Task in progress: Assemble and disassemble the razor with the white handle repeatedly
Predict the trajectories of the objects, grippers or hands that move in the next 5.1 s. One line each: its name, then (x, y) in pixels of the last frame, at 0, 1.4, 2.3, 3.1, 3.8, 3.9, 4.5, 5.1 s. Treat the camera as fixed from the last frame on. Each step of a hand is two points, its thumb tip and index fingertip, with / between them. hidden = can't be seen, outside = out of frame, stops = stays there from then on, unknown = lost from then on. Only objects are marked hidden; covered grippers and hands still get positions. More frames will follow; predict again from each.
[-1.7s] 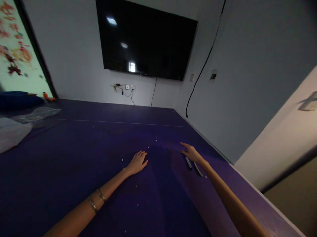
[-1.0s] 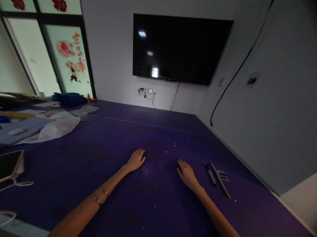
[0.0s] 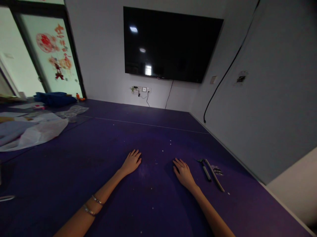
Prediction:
grey-handled razor: (206, 170) (205, 169) (176, 153) (161, 156) (154, 155) stops
left hand: (141, 159)/(141, 154) (140, 158)/(140, 153) (171, 154)/(170, 159) (162, 154)/(160, 160) (155, 155)/(153, 158) (156, 155)/(153, 158) (157, 156)/(152, 158) (156, 158)/(152, 161)
right hand: (175, 167)/(173, 161) (207, 173)/(204, 172) (180, 159)/(176, 155) (174, 162)/(172, 158) (187, 163)/(186, 168) (188, 163)/(187, 168) (206, 167)/(205, 165) (209, 172)/(213, 173)

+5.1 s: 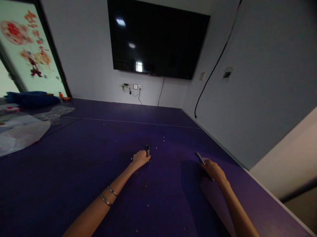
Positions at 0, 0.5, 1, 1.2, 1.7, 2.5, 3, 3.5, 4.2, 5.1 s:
long curved white razor handle: (205, 165) (203, 165) (164, 157) (158, 156) stops
small dark razor blade cartridges: (208, 162) (208, 162) (208, 162) (208, 162) (208, 162) (209, 162) (209, 161) (190, 155) (162, 152) (162, 151)
left hand: (150, 156)/(146, 159) (150, 156)/(147, 159) (149, 152)/(146, 157) (146, 152)/(146, 155) (146, 153)/(145, 156) (146, 153)/(144, 156) (146, 153)/(144, 157) (146, 153)/(145, 157) (146, 154)/(145, 157) (141, 151)/(141, 152)
right hand: (201, 164)/(205, 165) (200, 164)/(202, 168) (164, 156)/(165, 158) (158, 155)/(159, 157) (156, 154)/(157, 156) (201, 156)/(201, 155) (206, 163)/(205, 158) (187, 156)/(189, 151) (159, 154)/(162, 147) (171, 154)/(171, 149)

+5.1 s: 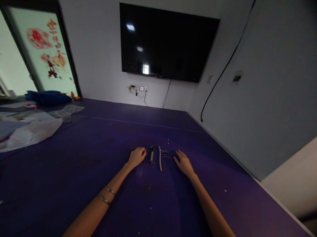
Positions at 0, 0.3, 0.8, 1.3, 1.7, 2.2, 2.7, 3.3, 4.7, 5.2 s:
grey-handled razor: (152, 155) (152, 155) (152, 155) (152, 155) (152, 155) (152, 155) (152, 151) (146, 149) (146, 154) (146, 155)
left hand: (145, 151)/(145, 153) (140, 151)/(139, 147) (139, 151)/(139, 147) (139, 151)/(139, 147) (142, 150)/(143, 150) (154, 152)/(151, 151) (153, 150)/(152, 152) (149, 145)/(149, 147) (149, 148)/(148, 152) (147, 149)/(147, 152)

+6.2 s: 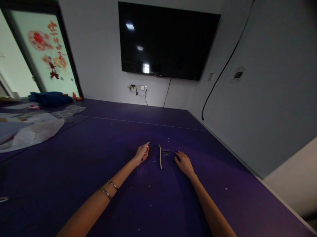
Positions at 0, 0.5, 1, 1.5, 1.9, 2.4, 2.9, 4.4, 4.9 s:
grey-handled razor: (147, 148) (148, 151) (152, 151) (153, 152) (153, 152) (153, 151) (153, 151) (146, 148) (150, 151)
left hand: (149, 143)/(149, 149) (149, 147)/(149, 154) (153, 149)/(152, 156) (154, 151)/(153, 157) (154, 150)/(153, 157) (154, 150)/(153, 157) (153, 150)/(153, 157) (148, 142)/(149, 148) (153, 146)/(153, 148)
right hand: (176, 158)/(175, 153) (176, 158)/(175, 153) (168, 150)/(165, 148) (158, 148)/(155, 148) (158, 147)/(155, 147) (157, 147)/(155, 147) (158, 147)/(156, 147) (159, 158)/(160, 154) (163, 159)/(161, 151)

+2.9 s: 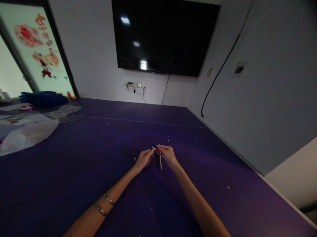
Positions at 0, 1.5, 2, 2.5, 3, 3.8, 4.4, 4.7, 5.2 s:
grey-handled razor: (153, 151) (146, 148) (150, 151) (154, 148) stops
long curved white razor handle: (160, 158) (160, 155) (161, 154) (168, 138) (171, 137) (168, 144) (166, 145) stops
left hand: (153, 150)/(153, 157) (147, 142)/(149, 148) (152, 146)/(153, 148) (159, 146)/(155, 145) (158, 151)/(152, 149) (159, 153)/(155, 151) stops
right hand: (158, 146)/(155, 147) (159, 158)/(160, 153) (163, 159)/(161, 150) (175, 143)/(172, 140) (184, 143)/(178, 140) (178, 146)/(175, 144) stops

